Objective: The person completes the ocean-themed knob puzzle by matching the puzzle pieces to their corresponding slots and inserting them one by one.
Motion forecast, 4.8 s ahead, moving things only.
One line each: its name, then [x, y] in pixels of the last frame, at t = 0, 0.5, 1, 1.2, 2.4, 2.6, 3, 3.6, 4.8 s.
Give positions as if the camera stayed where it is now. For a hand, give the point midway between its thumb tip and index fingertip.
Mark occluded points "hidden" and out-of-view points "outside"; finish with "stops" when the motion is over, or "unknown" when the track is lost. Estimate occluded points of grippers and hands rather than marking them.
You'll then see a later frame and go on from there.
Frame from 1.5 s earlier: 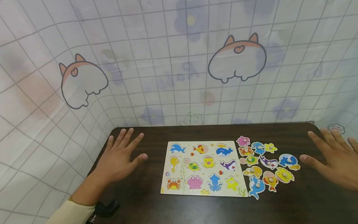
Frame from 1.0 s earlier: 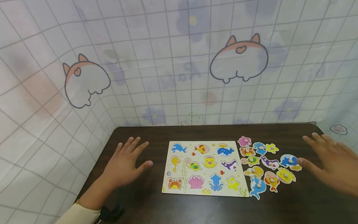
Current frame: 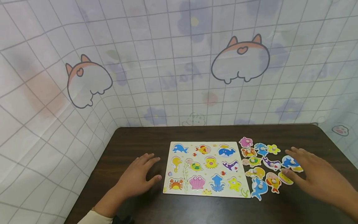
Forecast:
light blue dolphin puzzle piece: [259, 187] [259, 187] [259, 187] [259, 187] [257, 188] [256, 188] [257, 188] [254, 176] [234, 156]
left hand: [161, 165] [164, 172] [167, 176] stops
right hand: [278, 159] [272, 163] [265, 170] [263, 173] [253, 186] [252, 185] [254, 186] [252, 176] [232, 157]

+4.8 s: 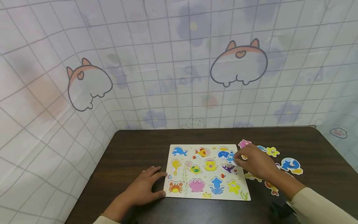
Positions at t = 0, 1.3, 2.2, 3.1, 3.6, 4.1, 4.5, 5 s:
light blue dolphin puzzle piece: [234, 159] [219, 154] [206, 152] [196, 152] [193, 151] [190, 150] [187, 150] [182, 151]
right hand: [232, 159] [215, 153] [206, 151] [195, 151] [192, 150] [188, 149] [187, 148] [183, 148]

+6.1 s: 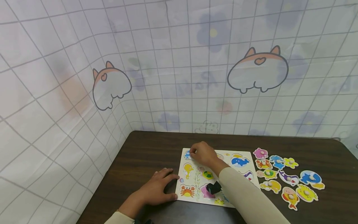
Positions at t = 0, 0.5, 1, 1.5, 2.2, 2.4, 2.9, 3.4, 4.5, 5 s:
right hand: [189, 153] [189, 153] [191, 152] [198, 155] [207, 160] [210, 161] [222, 164] [234, 165] [265, 176] [277, 181]

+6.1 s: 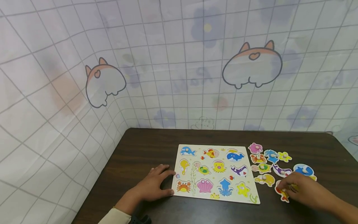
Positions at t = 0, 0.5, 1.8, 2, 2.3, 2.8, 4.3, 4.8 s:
orange and yellow fish puzzle piece: [282, 190] [277, 179] [249, 163] [243, 161] [237, 157] [230, 154] [212, 153] [211, 153]
right hand: [276, 188] [272, 179] [243, 161] [239, 158] [234, 155] [226, 152] [210, 150] [208, 151]

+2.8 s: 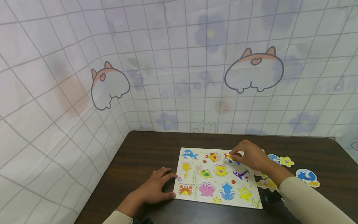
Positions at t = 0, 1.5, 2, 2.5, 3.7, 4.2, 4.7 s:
orange and yellow fish puzzle piece: [232, 157] [214, 156] stops
right hand: [228, 155] [212, 154] [210, 154] [209, 155] [227, 156] [237, 159] [248, 159]

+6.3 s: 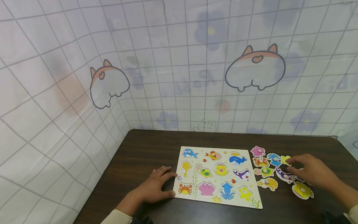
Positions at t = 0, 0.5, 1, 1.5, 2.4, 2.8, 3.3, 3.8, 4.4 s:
blue whale puzzle piece with yellow spout: [308, 176] [308, 176] [306, 176] [306, 173] [290, 166] [281, 164] [273, 161] [264, 161] [256, 159]
right hand: [282, 165] [294, 167] [299, 172] [301, 171] [286, 165] [277, 163] [270, 161] [261, 159] [252, 158]

